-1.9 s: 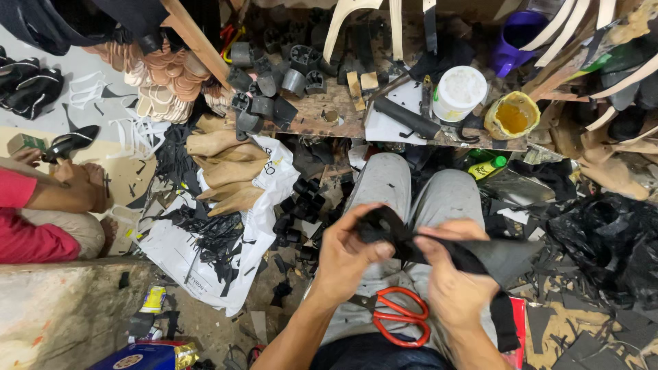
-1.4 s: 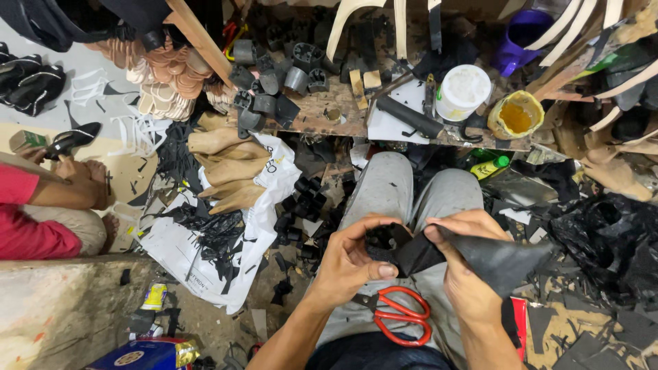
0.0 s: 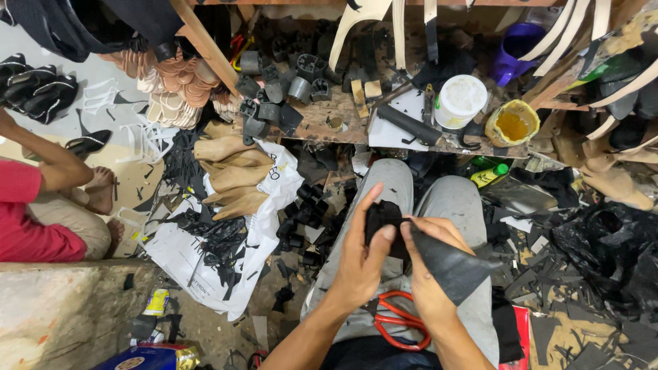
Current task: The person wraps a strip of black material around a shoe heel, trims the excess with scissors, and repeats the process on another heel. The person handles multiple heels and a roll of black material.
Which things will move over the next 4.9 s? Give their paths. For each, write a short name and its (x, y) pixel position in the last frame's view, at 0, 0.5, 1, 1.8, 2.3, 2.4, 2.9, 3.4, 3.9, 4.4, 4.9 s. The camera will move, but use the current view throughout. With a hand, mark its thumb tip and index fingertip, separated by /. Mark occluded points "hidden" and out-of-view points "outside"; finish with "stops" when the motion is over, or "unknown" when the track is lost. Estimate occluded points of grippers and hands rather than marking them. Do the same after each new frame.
black block shoe heel: (383, 222) (370, 216) (348, 199) (388, 226) (386, 227) (391, 234) (395, 250) (398, 256) (364, 215) (386, 232) (391, 221)
strip of black material: (444, 263) (421, 213) (420, 208) (423, 222) (435, 232) (441, 235) (442, 238) (446, 239) (432, 236) stops
red-handled scissors: (385, 312) (385, 312) (418, 308) (486, 231) (491, 293) (496, 295) (465, 291) (463, 294) (456, 282) (493, 240) (478, 226)
left hand: (390, 226)/(379, 185) (356, 199)/(370, 196) (343, 198)/(350, 183) (394, 247)/(411, 214) (391, 255)/(392, 178) (396, 263)/(400, 182) (395, 276)/(396, 179) (397, 280)/(396, 173) (364, 240)/(358, 174) (388, 256)/(394, 214) (396, 247)/(386, 190)
right hand: (403, 228)/(408, 219) (459, 209)/(438, 212) (411, 315)/(415, 298) (453, 242)/(456, 236) (483, 331)/(498, 272) (483, 334)/(500, 270) (452, 332)/(469, 283) (450, 326)/(470, 294) (449, 301)/(460, 296) (436, 259)/(453, 243) (415, 249)/(439, 231)

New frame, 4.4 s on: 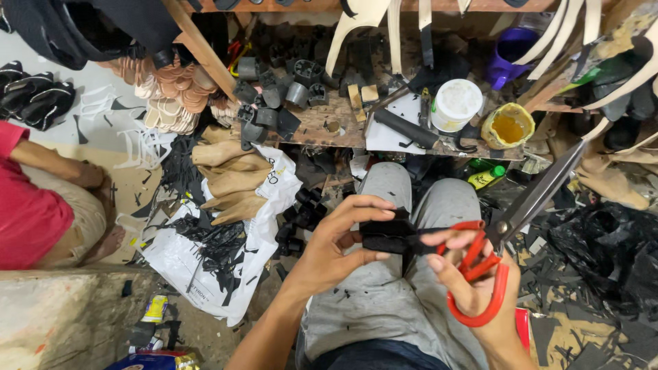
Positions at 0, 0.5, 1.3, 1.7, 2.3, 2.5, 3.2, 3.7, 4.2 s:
black block shoe heel: (386, 235) (390, 225) (387, 224) (388, 229) (378, 221) (367, 214) (371, 216) stops
red-handled scissors: (491, 243) (477, 230) (482, 233) (476, 232) (461, 234) (436, 264) (424, 274) (421, 272) (419, 269)
left hand: (388, 260)/(393, 218) (396, 250)/(385, 194) (397, 250)/(386, 200) (397, 255)/(390, 201) (372, 231)/(367, 203) (361, 225)/(357, 201) (372, 224)/(368, 202) (368, 221)/(366, 200) (371, 226)/(369, 205)
right hand: (435, 261)/(452, 246) (414, 252)/(438, 234) (412, 250)/(445, 233) (408, 250)/(439, 234) (429, 250)/(435, 242) (423, 288)/(430, 263) (416, 300)/(425, 285) (416, 297)/(420, 293) (407, 294)/(425, 286)

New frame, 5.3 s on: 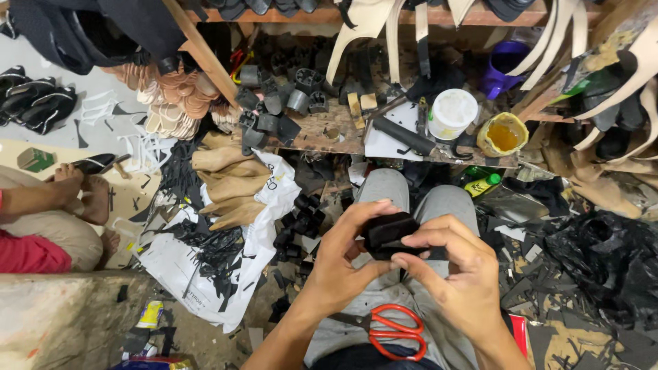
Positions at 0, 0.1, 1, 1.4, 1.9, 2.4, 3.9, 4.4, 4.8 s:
black block shoe heel: (390, 235) (389, 240) (389, 239) (400, 235) (403, 216) (404, 211) (399, 217) stops
left hand: (397, 266)/(390, 212) (397, 263)/(395, 217) (393, 265)/(398, 222) (384, 268)/(389, 211) (401, 226)/(400, 200) (402, 230)/(404, 200) (381, 224)/(380, 207) (383, 225)/(379, 210) (399, 233)/(387, 189)
right hand: (397, 262)/(406, 242) (395, 264)/(405, 247) (390, 253)/(420, 205) (387, 264)/(398, 211) (422, 227)/(432, 210) (427, 214)/(431, 210) (408, 233)/(418, 199) (401, 241)/(417, 208) (407, 246)/(421, 219)

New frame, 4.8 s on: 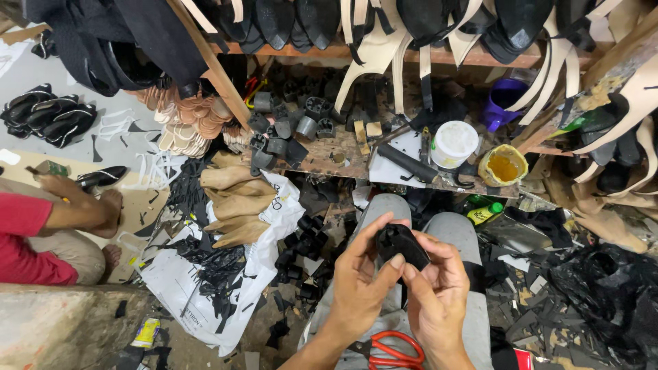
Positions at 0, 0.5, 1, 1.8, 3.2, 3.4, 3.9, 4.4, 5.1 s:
black block shoe heel: (400, 247) (387, 253) (406, 274) (402, 250) (349, 229) (351, 237) (357, 229) (358, 238) (366, 253)
red-handled scissors: (376, 350) (376, 350) (376, 350) hidden (412, 290) (404, 274) (413, 273) (402, 281) (470, 256)
left hand: (400, 258)/(389, 214) (396, 274)/(365, 212) (407, 300)/(411, 241) (407, 265)/(390, 229) (360, 244)/(341, 207) (367, 251)/(348, 212) (336, 235)/(345, 207) (377, 260)/(342, 233) (337, 240)/(360, 223)
right hand: (409, 271)/(422, 245) (425, 267)/(428, 245) (432, 262)/(430, 248) (446, 249)/(442, 242) (387, 308)/(407, 266) (376, 303)/(405, 255) (386, 287)/(411, 284) (373, 301)/(402, 264) (422, 266)/(435, 251)

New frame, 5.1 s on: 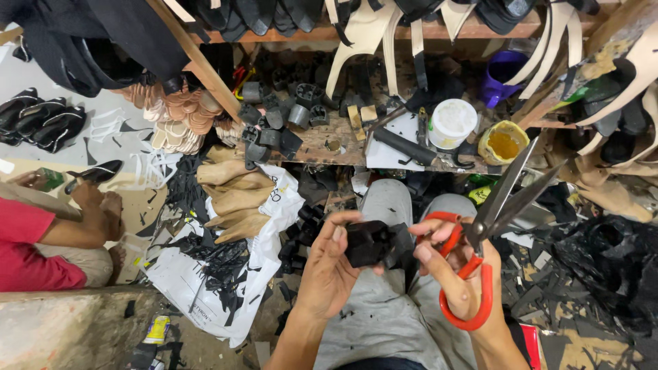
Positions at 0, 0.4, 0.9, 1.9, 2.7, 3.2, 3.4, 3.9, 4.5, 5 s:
black block shoe heel: (367, 244) (383, 254) (356, 225) (344, 218) (386, 249) (380, 242) (384, 245) (383, 241) (364, 223) (364, 228)
red-handled scissors: (473, 242) (465, 237) (424, 269) (418, 269) (474, 241) (465, 272) (437, 269) (445, 254) (419, 259) (428, 270)
left hand: (336, 232)/(359, 213) (381, 274)/(378, 228) (340, 234)/(348, 205) (326, 223)/(334, 188) (389, 270)/(384, 220) (370, 245)/(380, 222) (376, 244)/(390, 233) (379, 239)/(388, 228) (341, 225)/(360, 206) (341, 224)/(366, 211)
right hand: (424, 252)/(438, 237) (420, 252)/(434, 237) (396, 278)/(422, 253) (398, 274)/(418, 275) (429, 256)/(448, 244) (426, 266)/(443, 252) (418, 271)/(435, 259) (416, 260)/(432, 250) (388, 279)/(424, 247) (404, 262)/(433, 268)

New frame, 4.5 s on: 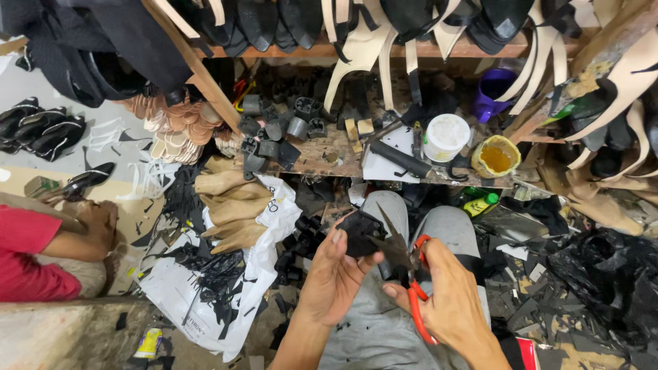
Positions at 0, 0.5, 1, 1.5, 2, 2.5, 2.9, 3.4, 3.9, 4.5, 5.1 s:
black block shoe heel: (361, 233) (361, 237) (367, 246) (400, 277) (401, 271) (395, 275) (386, 280) (389, 279) (380, 284) (379, 283) (382, 277)
red-handled scissors: (414, 269) (424, 280) (381, 340) stops
left hand: (338, 235)/(357, 217) (338, 233)/(362, 221) (357, 252)/(355, 226) (398, 296)/(404, 256) (407, 296)/(399, 250) (397, 299)/(401, 256) (390, 299)/(398, 258) (386, 290)/(401, 257) (368, 280)/(386, 256) (366, 273)/(387, 263) (362, 265)/(384, 255)
right hand: (384, 289)/(419, 257) (400, 272)/(429, 279) (396, 354)/(392, 326) (414, 260)/(392, 247) (429, 256)/(391, 242) (417, 285)/(414, 255) (427, 271)/(424, 257) (433, 268)/(431, 260) (425, 299)/(414, 284) (428, 305)/(407, 287) (432, 299)/(429, 278)

